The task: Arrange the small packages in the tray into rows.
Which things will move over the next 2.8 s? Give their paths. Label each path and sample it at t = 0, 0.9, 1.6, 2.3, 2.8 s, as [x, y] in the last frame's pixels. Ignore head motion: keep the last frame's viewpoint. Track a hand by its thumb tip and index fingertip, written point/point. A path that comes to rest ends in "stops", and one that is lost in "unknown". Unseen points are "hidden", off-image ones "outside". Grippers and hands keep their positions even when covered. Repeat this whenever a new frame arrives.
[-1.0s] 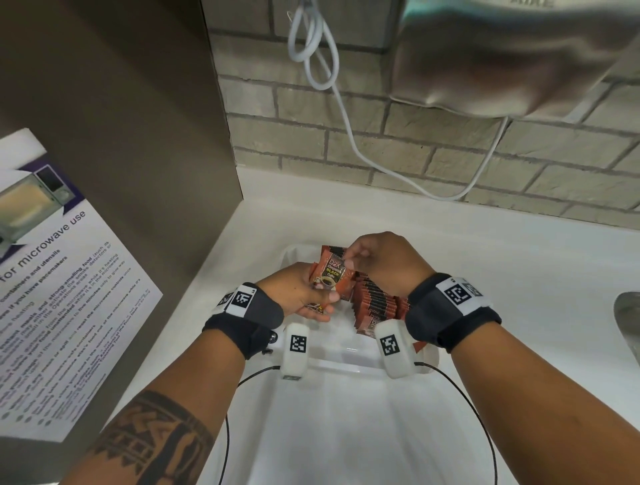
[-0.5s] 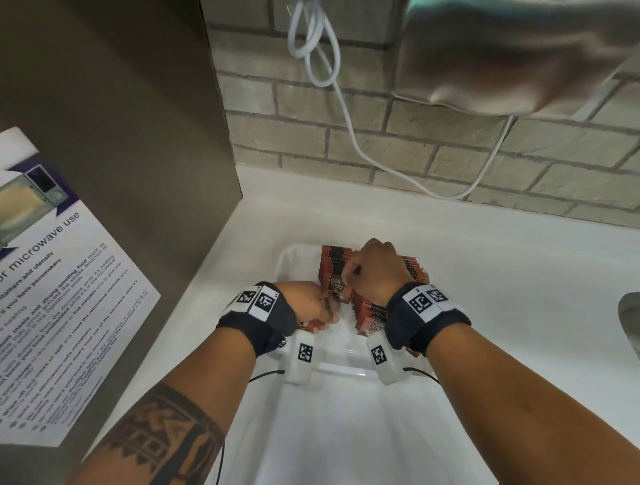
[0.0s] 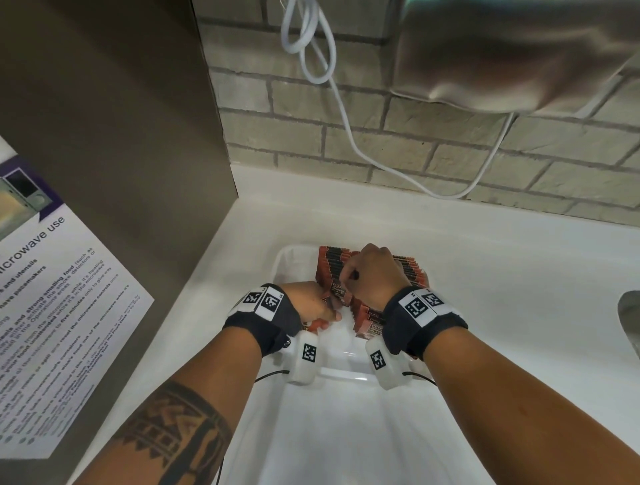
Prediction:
small orange-red packet: [315, 325] [324, 273] [337, 292] [341, 294] [344, 295]
left hand: [340, 317]/[336, 314] [338, 300]/[350, 285] [331, 314]/[324, 315] [332, 316]/[329, 317] [337, 316]/[336, 315]
right hand: [348, 283]/[342, 291] [338, 267]/[338, 267] [346, 282]/[339, 288] [348, 286]/[341, 292] [356, 271]/[347, 278]

